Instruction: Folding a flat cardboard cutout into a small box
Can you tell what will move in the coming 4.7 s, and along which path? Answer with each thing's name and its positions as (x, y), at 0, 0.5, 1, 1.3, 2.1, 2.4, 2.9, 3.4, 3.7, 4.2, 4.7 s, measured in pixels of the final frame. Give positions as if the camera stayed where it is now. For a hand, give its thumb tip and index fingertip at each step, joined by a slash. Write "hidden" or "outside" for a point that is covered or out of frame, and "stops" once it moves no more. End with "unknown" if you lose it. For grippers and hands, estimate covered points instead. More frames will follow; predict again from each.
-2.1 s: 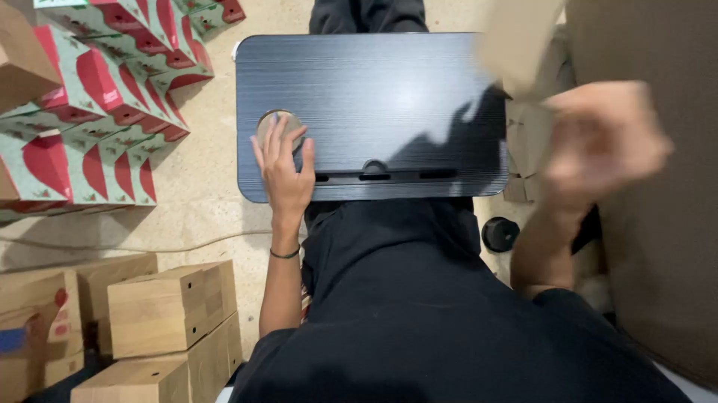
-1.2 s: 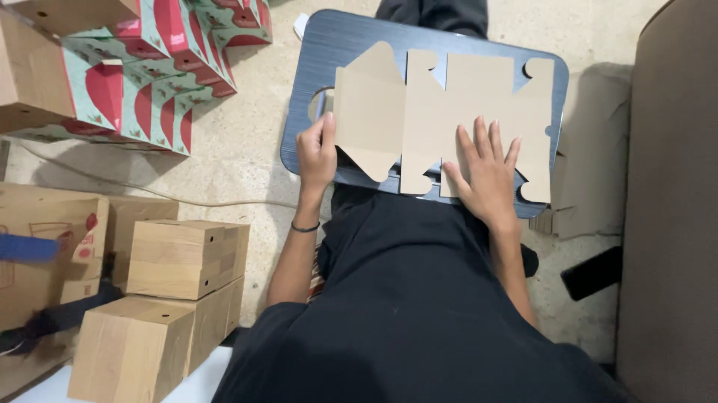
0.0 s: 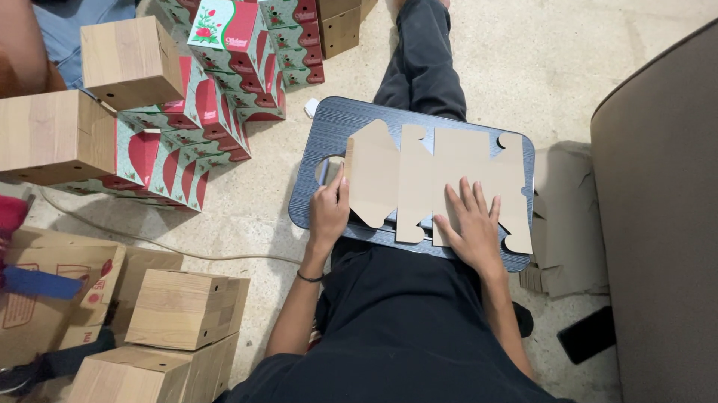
die-cut cardboard box blank with wood-grain print: (435, 185) (401, 171) (402, 181) (418, 181) (436, 186) stops
left hand: (344, 182)/(342, 165) (330, 184)/(300, 157) (305, 189)/(283, 161) (366, 205)/(350, 167) (398, 237)/(403, 215) (403, 232)/(411, 205) (412, 227)/(416, 202) (414, 230)/(419, 212) (416, 231)/(422, 207) (411, 254)/(405, 223) (418, 194)/(401, 159)
right hand: (434, 217)/(445, 186) (400, 215)/(410, 184) (441, 217)/(448, 192) (408, 225)/(408, 195) (365, 196)/(372, 164) (355, 182)/(369, 146) (368, 141)/(372, 114) (382, 175)/(384, 145) (393, 175)/(399, 138) (398, 159)/(408, 127) (403, 155)/(411, 127)

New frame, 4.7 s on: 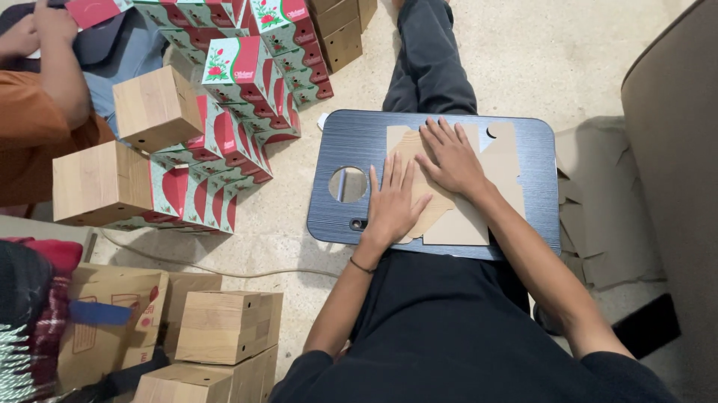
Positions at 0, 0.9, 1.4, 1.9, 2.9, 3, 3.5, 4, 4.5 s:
die-cut cardboard box blank with wood-grain print: (453, 184) (452, 185) (452, 184) (452, 185) (452, 186) (452, 187) (453, 187) (449, 188) (408, 172)
left hand: (433, 195)/(413, 162) (435, 209)/(415, 173) (435, 209)/(415, 173) (435, 210)/(415, 174) (441, 250)/(427, 209) (436, 246)/(425, 208) (438, 255)/(426, 221) (446, 229)/(417, 185) (360, 199)/(351, 177)
right hand: (415, 157)/(421, 128) (422, 158)/(423, 130) (422, 158)/(423, 130) (423, 159)/(423, 131) (423, 159)/(422, 135) (422, 160)/(423, 135) (422, 159)/(422, 135) (458, 124)/(441, 118) (443, 180)/(440, 142)

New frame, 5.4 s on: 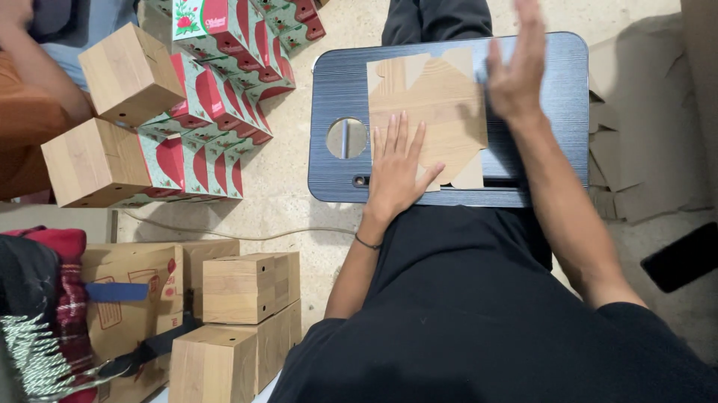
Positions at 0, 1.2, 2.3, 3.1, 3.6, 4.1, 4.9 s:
die-cut cardboard box blank with wood-grain print: (427, 121) (439, 127) (444, 128) (442, 129) (445, 128) (434, 115) (389, 108)
left hand: (443, 164)/(423, 121) (430, 201)/(395, 161) (447, 152)/(406, 114) (461, 204)/(429, 122) (453, 182)/(437, 129) (430, 187)/(410, 111) (330, 136)/(361, 122)
right hand: (493, 38)/outside (396, 118)/(382, 91) (423, 116)/(393, 75) (432, 75)/(443, 39) (476, 33)/(484, 39) (491, 27)/(427, 53) (461, 103)/(440, 69)

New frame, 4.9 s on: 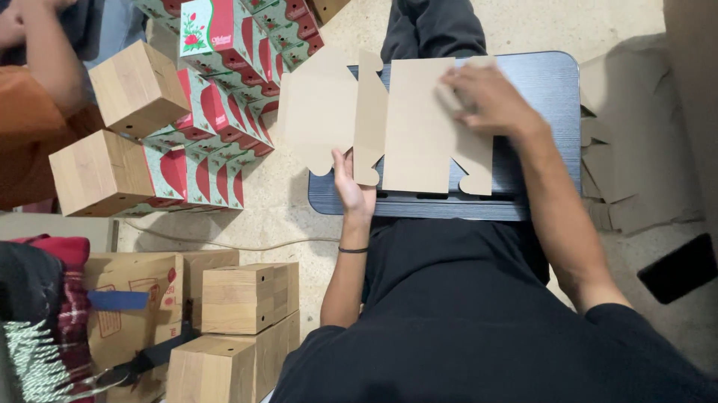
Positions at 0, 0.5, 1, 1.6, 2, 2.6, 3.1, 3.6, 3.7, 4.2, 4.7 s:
die-cut cardboard box blank with wood-grain print: (390, 123) (393, 113) (526, 136) (507, 145) (513, 142) stops
left hand: (333, 150)/(363, 137) (393, 170)/(404, 161) (475, 181)/(457, 133) (469, 187)/(450, 138) (422, 140)/(426, 127) (433, 163)/(418, 163) (425, 177)/(417, 181) stops
right hand: (460, 119)/(439, 86) (433, 143)/(434, 86) (640, 50)/(662, 37) (433, 103)/(432, 58) (415, 116)/(417, 84) (426, 106)/(424, 88) stops

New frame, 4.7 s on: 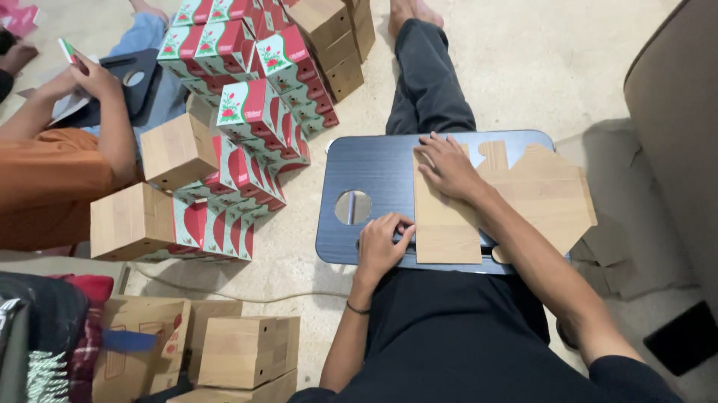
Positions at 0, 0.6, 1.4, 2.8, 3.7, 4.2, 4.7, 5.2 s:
die-cut cardboard box blank with wood-grain print: (500, 200) (501, 203) (500, 202) (457, 211) (429, 240) (445, 235) (408, 210) (407, 204)
left hand: (414, 230)/(412, 227) (414, 230)/(412, 227) (415, 229)/(412, 227) (380, 242)/(357, 224) (342, 241)/(323, 249) (374, 268)/(343, 292) (323, 222)/(312, 218) (439, 262)/(436, 227)
right hand: (418, 168)/(414, 151) (417, 169)/(415, 152) (409, 182)/(411, 175) (655, 232)/(553, 196) (508, 250)/(518, 221) (550, 236)/(557, 214) (515, 230)/(500, 222) (485, 233)/(489, 234)

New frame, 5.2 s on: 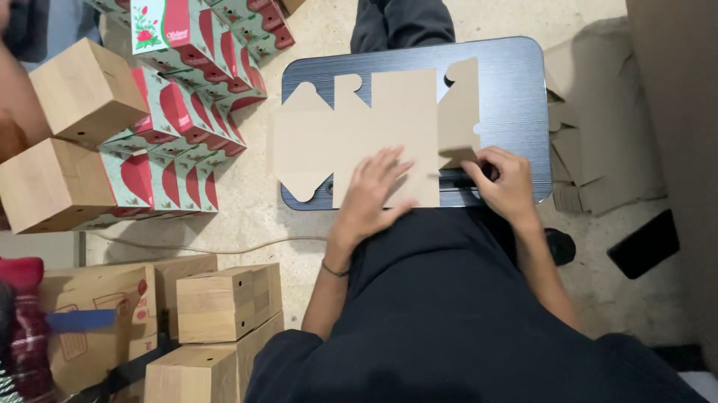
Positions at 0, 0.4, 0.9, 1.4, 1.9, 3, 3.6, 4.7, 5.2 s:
die-cut cardboard box blank with wood-grain print: (377, 138) (376, 138) (375, 137) (373, 135) (375, 123) stops
left hand: (415, 200)/(410, 163) (413, 213)/(414, 166) (401, 206)/(408, 168) (406, 165)/(393, 151) (406, 145)/(392, 138) (406, 148)/(379, 112) stops
right hand: (463, 164)/(468, 164) (469, 154)/(483, 133) (469, 150)/(485, 133) (468, 150)/(486, 132) (466, 151)/(482, 131) (467, 149)/(470, 145) stops

